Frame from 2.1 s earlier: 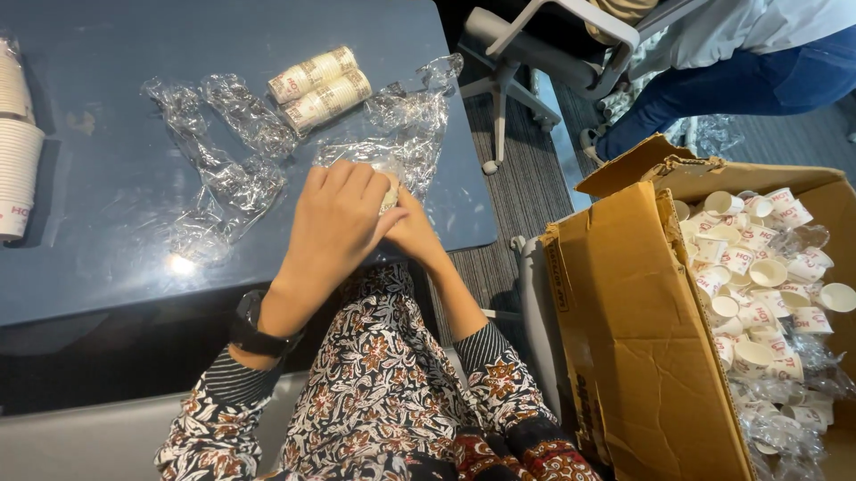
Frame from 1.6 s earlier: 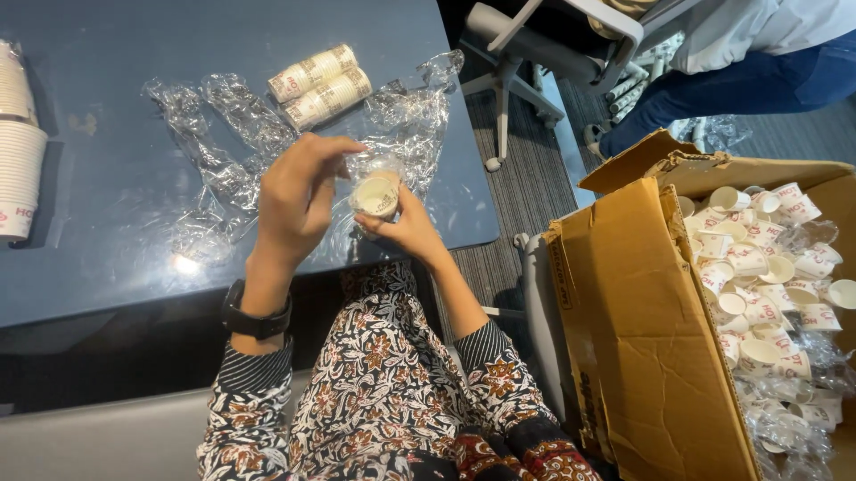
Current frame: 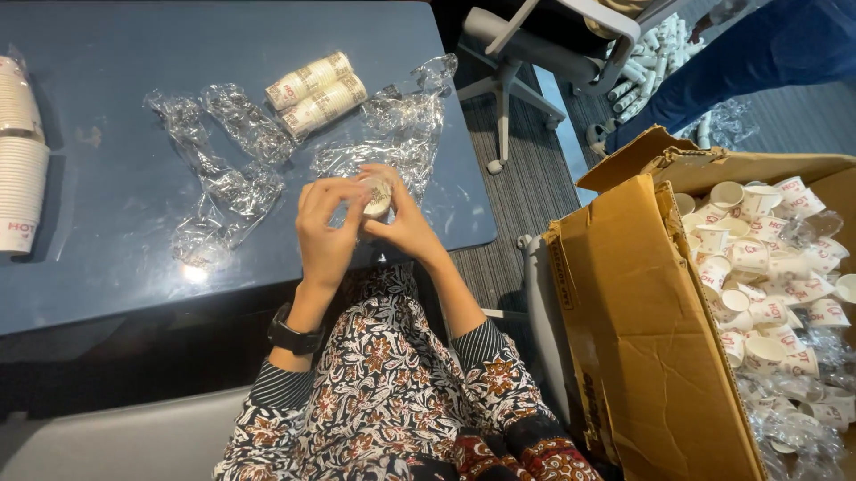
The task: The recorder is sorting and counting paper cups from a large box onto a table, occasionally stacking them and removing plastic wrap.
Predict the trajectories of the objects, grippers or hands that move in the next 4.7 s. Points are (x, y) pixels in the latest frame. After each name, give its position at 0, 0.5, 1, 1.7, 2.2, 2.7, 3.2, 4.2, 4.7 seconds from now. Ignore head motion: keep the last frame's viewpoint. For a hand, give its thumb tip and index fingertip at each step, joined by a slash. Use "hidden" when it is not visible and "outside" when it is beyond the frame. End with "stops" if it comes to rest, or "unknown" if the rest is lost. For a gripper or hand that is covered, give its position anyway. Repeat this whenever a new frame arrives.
tall stack of printed paper cups: (376, 198) (374, 195) (371, 198) (382, 197) (380, 190) (378, 193) (376, 188) (380, 223) (376, 211)
left hand: (364, 197)/(362, 192) (372, 199)/(365, 195) (373, 207)/(364, 165) (384, 212)/(371, 198) (386, 212)/(382, 186) (382, 209)/(381, 182) (382, 209)/(377, 186) (381, 247)/(372, 201) (348, 219)/(343, 198)
right hand: (360, 224)/(362, 174) (367, 207)/(376, 161) (374, 199)/(378, 167) (403, 206)/(395, 191) (398, 211)/(381, 193) (396, 208)/(382, 171) (375, 216)/(377, 186) (383, 216)/(386, 204) (415, 190)/(405, 195)

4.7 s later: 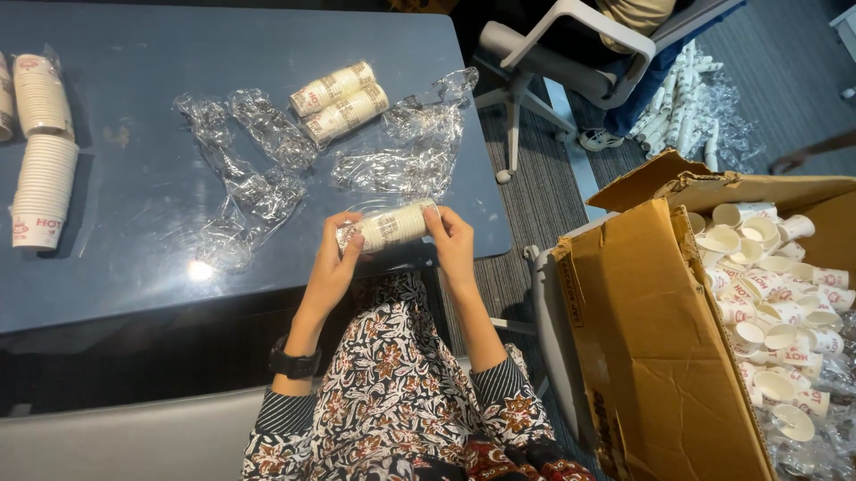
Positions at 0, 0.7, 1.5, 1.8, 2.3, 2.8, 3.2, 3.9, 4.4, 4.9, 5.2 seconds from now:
tall stack of printed paper cups: (388, 227) (317, 226) (248, 234) (182, 221) (316, 202) (357, 153) stops
crumpled clear plastic wrap: (415, 143) (406, 154) (375, 143) (224, 132) (231, 151) stops
left hand: (363, 237)/(359, 216) (303, 247)/(290, 227) (223, 262)/(209, 241) (154, 266)/(134, 237) (304, 225)/(278, 203) (354, 184)/(349, 163) (375, 213)/(375, 197) (390, 244)/(396, 230) (382, 243)/(392, 234) (387, 244)/(397, 235) (390, 241)/(396, 235)
right hand: (429, 209)/(419, 213) (402, 139)/(409, 108) (395, 146)/(397, 141) (225, 147)/(226, 132) (372, 163)/(366, 154) (421, 213)/(413, 211) (504, 279)/(491, 273) (695, 275)/(709, 241) (681, 284)/(692, 243) (700, 281)/(699, 263) (760, 245)/(766, 221)

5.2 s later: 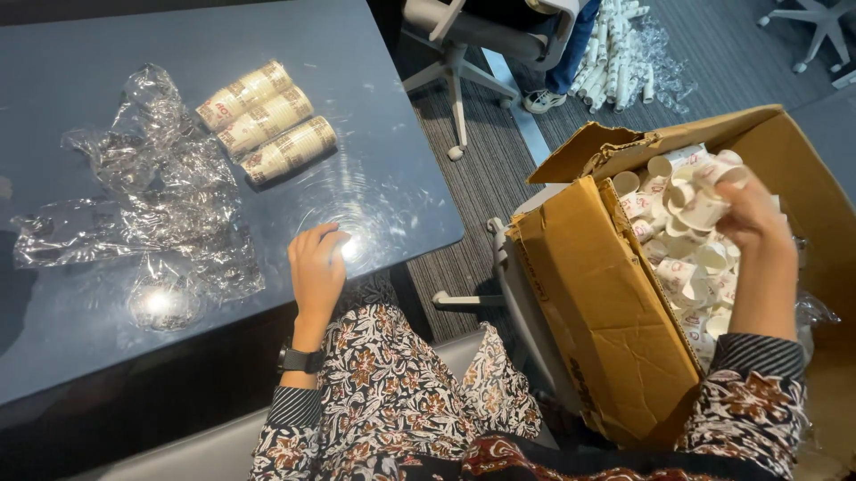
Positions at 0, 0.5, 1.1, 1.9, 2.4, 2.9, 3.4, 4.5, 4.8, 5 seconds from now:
white paper cup with red print: hidden hidden (345, 199) (337, 232) (339, 243) (340, 247) (335, 243) stops
white paper cup with red print: hidden hidden (310, 231) (307, 236) (293, 249) (337, 234) (334, 236) hidden hidden hidden
white paper cup with red print: hidden hidden (260, 222) (260, 222) (260, 222) (260, 222) (260, 222) (323, 233) stops
left hand: (338, 246)/(343, 239) (295, 244)/(292, 227) (303, 249)/(297, 223) (324, 247)/(300, 219) (306, 259)/(282, 236) (353, 250)/(326, 221) (357, 258)/(316, 218) (339, 249)/(310, 220) (319, 226)/(290, 199) (330, 212)/(318, 194)
right hand: (704, 183)/(707, 158) (358, 193)/(339, 171) (361, 203)/(349, 187) (337, 254)/(344, 238) (337, 263)/(345, 215) (342, 260)/(345, 217) (346, 261)/(333, 221) (332, 258)/(339, 213) (336, 261)/(343, 214) (332, 260)/(346, 214)

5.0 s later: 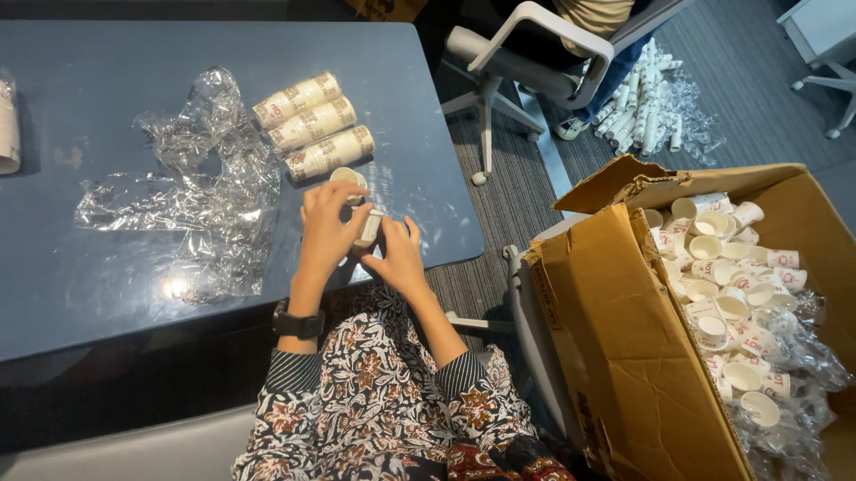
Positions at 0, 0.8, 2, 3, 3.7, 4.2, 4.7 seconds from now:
white paper cup with red print: (365, 237) (362, 237) (359, 236) (361, 234) (358, 229) (351, 224) (342, 229)
white paper cup with red print: (345, 183) (360, 231) (359, 229) hidden hidden hidden hidden
white paper cup with red print: (354, 188) (354, 188) (364, 184) (366, 227) hidden hidden hidden
white paper cup with red print: hidden hidden hidden hidden hidden (711, 260) (616, 140)
left hand: (369, 207)/(360, 189) (365, 234)/(363, 223) (375, 248)/(340, 209) (373, 247)/(353, 218) (368, 243)/(349, 215) (373, 239)/(343, 216) (366, 239)/(344, 221)
right hand: (360, 255)/(380, 213) (360, 255)/(370, 212) (369, 200)/(371, 180) (689, 213)/(686, 208) (628, 283)/(640, 260) (690, 264)/(694, 257) (586, 167)/(595, 115)

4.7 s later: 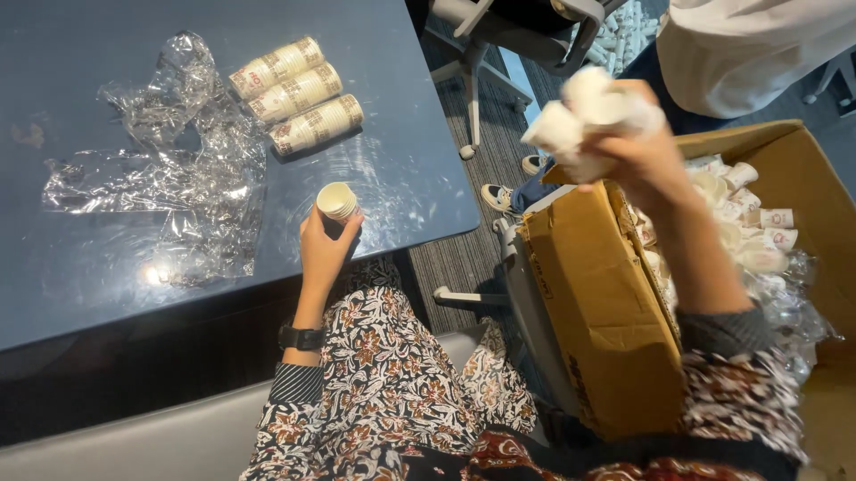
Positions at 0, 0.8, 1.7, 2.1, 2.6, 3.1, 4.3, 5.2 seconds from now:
white paper cup with red print: (337, 207) (319, 201) (330, 205) stops
white paper cup with red print: (626, 114) (382, 163) (370, 216) (371, 216) (370, 171) (331, 202) hidden hidden
white paper cup with red print: hidden (342, 177) (342, 177) (342, 177) (342, 177) (345, 175) (338, 201) hidden
white paper cup with red print: hidden (355, 143) (355, 143) (355, 143) (355, 143) (355, 143) (354, 143) (337, 194)
white paper cup with red print: (552, 128) (276, 182) stops
left hand: (363, 218)/(339, 199) (343, 213)/(307, 187) (348, 217)/(314, 184) (347, 216)/(313, 184) (348, 218)/(321, 190) (352, 225)/(323, 188) (356, 219)/(331, 187) (350, 222)/(323, 190)
right hand: (594, 142)/(604, 87) (366, 185)/(373, 149) (364, 231)/(345, 199) (363, 233)/(344, 199) (359, 185)/(381, 147) (348, 202)/(335, 173) (360, 163)/(356, 134) (347, 185)/(336, 157)

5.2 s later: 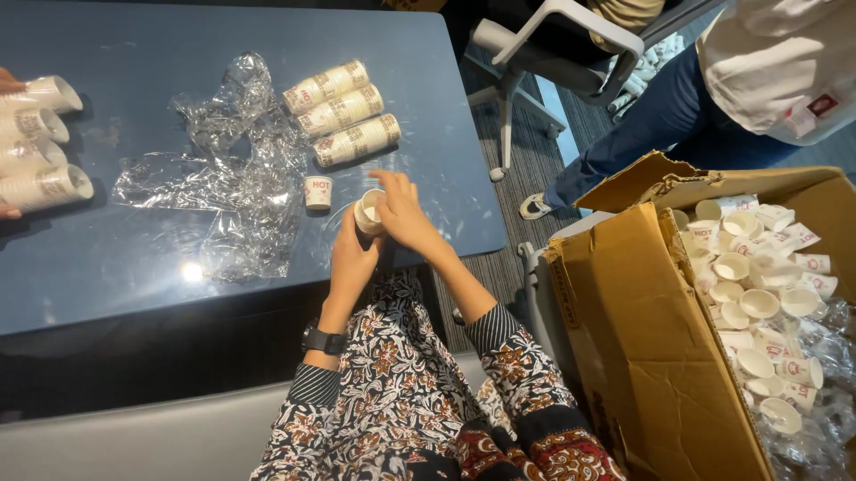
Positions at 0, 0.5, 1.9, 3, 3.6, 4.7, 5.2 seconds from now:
white paper cup with red print: (318, 192) hidden (370, 212) (370, 209) hidden hidden hidden
white paper cup with red print: hidden hidden hidden (643, 147) (400, 160) (371, 207) hidden
white paper cup with red print: hidden hidden hidden (621, 177) (348, 187) stops
left hand: (381, 236)/(358, 204) (333, 201)/(335, 163) (376, 237)/(384, 217) (377, 230)/(363, 200) (390, 233)/(336, 189) (382, 233)/(355, 201) (375, 233)/(347, 198)
right hand: (381, 200)/(372, 174) (374, 212)/(377, 184) (676, 279)/(669, 263) (628, 177)/(627, 167) (398, 165)/(395, 157) (400, 209)/(391, 188) (382, 215)/(391, 188)

